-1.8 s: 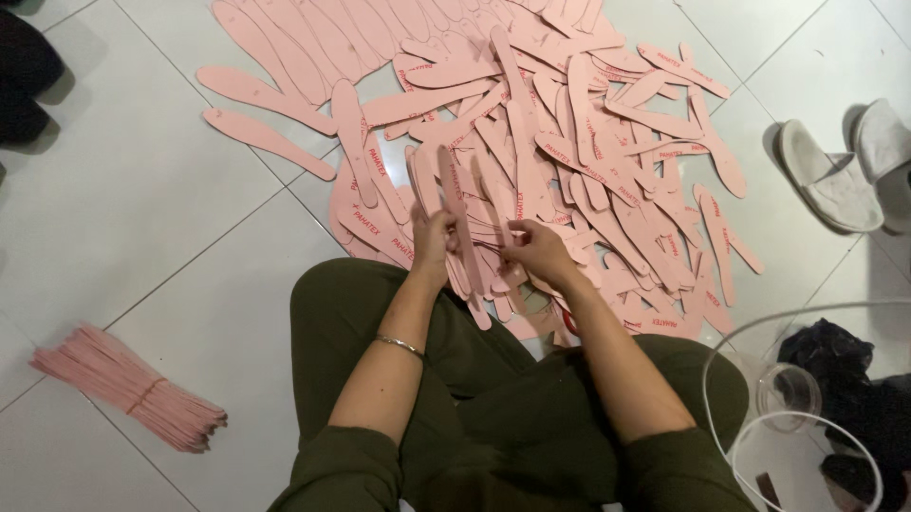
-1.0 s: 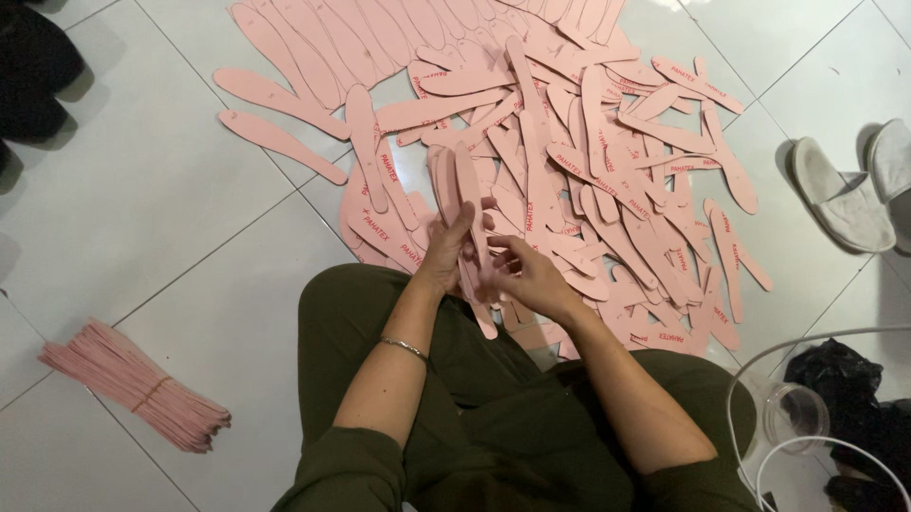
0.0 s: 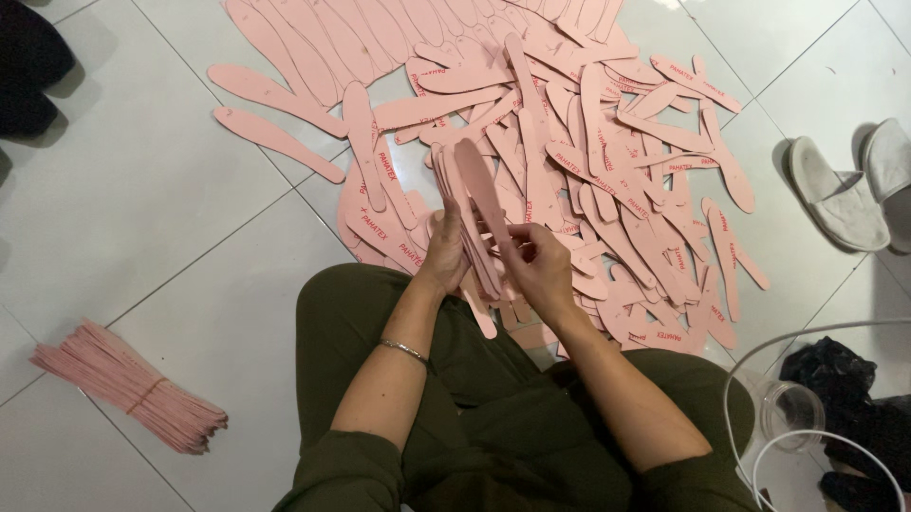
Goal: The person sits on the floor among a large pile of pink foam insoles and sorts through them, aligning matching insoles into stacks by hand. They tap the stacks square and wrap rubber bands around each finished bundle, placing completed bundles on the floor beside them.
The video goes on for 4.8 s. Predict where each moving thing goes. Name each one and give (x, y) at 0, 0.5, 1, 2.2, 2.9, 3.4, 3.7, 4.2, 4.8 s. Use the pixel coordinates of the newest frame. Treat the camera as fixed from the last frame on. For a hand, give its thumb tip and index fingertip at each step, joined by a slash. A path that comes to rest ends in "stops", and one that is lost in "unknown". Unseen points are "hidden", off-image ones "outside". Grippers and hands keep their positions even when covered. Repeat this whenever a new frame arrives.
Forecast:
stack of pink insoles: (468, 220) (466, 220) (462, 231) (457, 235) (500, 236) stops
left hand: (447, 193)/(491, 199) (447, 199)/(488, 207) (473, 194)/(484, 206) (430, 186)/(449, 182) (515, 237)/(522, 235) (508, 235)/(505, 219) (500, 224)/(509, 213) (505, 224)/(509, 214) (504, 225)/(506, 221)
right hand: (502, 244)/(506, 233) (473, 269)/(491, 238) (491, 261)/(495, 249) (473, 270)/(482, 269) (507, 226)/(505, 231) (518, 221)/(513, 226) (542, 211)/(529, 209) (518, 220)/(512, 214) (516, 226)/(510, 219)

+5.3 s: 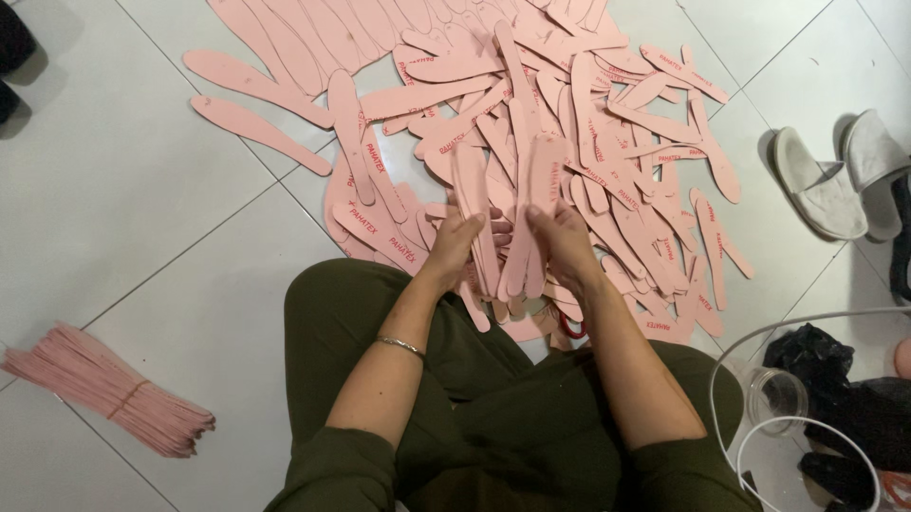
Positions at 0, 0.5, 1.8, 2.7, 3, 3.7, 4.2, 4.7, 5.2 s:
stack of pink insoles: (507, 222) (512, 224) (501, 228) (510, 246) (521, 256) (516, 253) (163, 243) (175, 274) (177, 270)
left hand: (486, 209)/(505, 208) (485, 209)/(504, 212) (495, 210)/(502, 209) (524, 273)/(515, 275) (527, 292)/(514, 269) (511, 274)/(499, 258) (188, 224)/(162, 237) (190, 268)/(159, 283) (196, 269)/(167, 277)
right hand: (528, 204)/(523, 200) (525, 205)/(518, 201) (507, 214)/(500, 209) (519, 228)/(539, 171) (534, 220)/(534, 206) (548, 210)/(532, 187) (552, 203)/(554, 176) (555, 203)/(557, 181) (537, 212)/(542, 187)

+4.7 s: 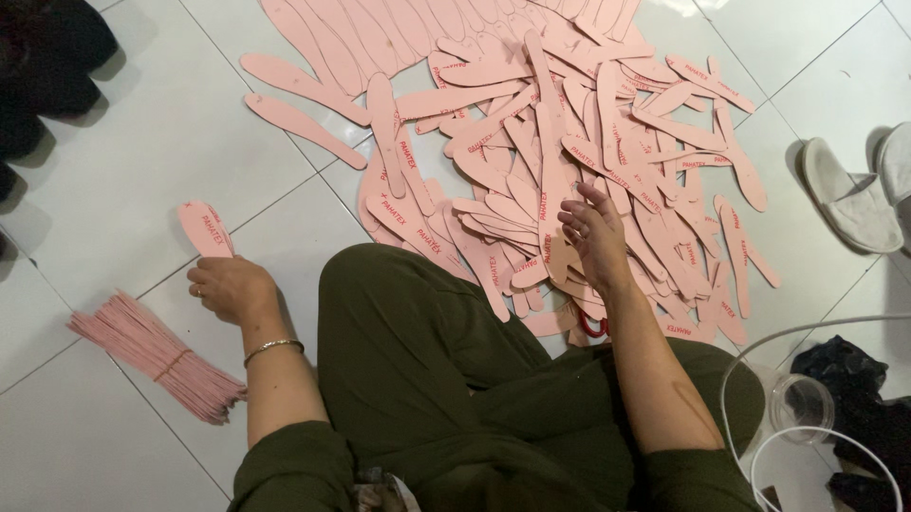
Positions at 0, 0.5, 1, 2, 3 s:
single pink insole: (478, 265) (478, 265) (480, 260) (486, 196) (519, 185)
left hand: (232, 253)/(203, 265) (236, 254)/(210, 261) (244, 264)/(196, 261) (472, 188)/(472, 179) (526, 235)/(512, 201)
right hand: (577, 204)/(581, 184) (560, 214)/(566, 190) (478, 305)/(502, 289) (576, 168)/(594, 152) (544, 215)/(544, 178)

